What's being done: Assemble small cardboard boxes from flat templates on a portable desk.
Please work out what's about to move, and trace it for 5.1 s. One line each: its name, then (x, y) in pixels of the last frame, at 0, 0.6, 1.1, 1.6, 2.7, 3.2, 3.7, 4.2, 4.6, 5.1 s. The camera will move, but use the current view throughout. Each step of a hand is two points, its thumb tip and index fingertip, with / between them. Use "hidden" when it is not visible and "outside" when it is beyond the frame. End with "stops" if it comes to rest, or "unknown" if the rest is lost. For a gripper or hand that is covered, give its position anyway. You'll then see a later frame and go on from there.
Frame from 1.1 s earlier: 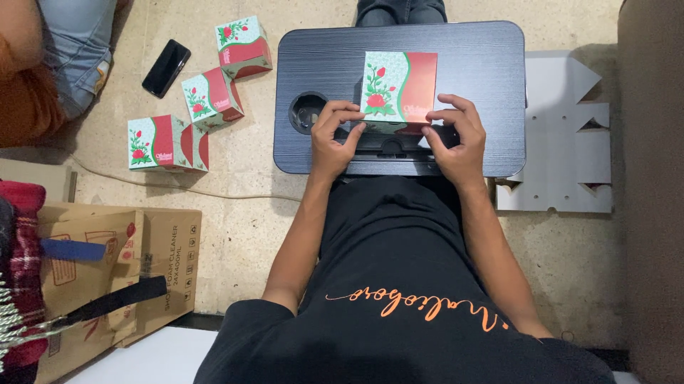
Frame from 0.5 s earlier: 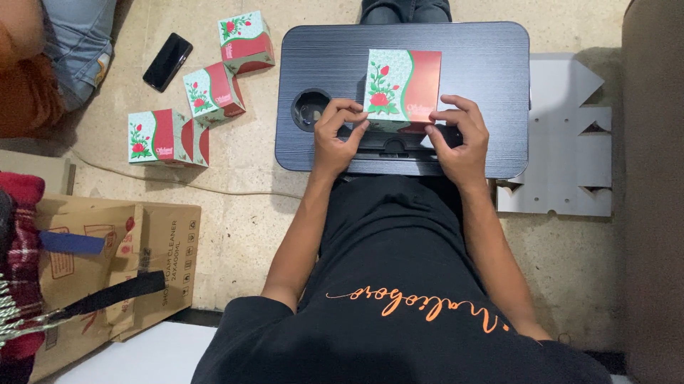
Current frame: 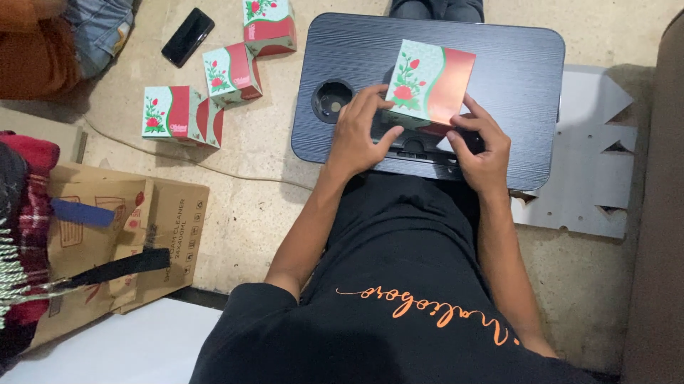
red and mint rose-print cardboard box: (430, 85) (403, 80) (322, 46) hidden (212, 56) stops
left hand: (402, 128)/(392, 108) (403, 133)/(443, 50) (333, 85)/(321, 47) unknown
right hand: (448, 131)/(454, 118) (433, 143)/(433, 122) (437, 132)/(434, 122) (440, 130)/(439, 112) (434, 122)/(434, 106) (432, 122)/(432, 108) (433, 120)/(431, 109) (433, 120)/(431, 110) (432, 120)/(431, 111) (440, 122)/(438, 111)

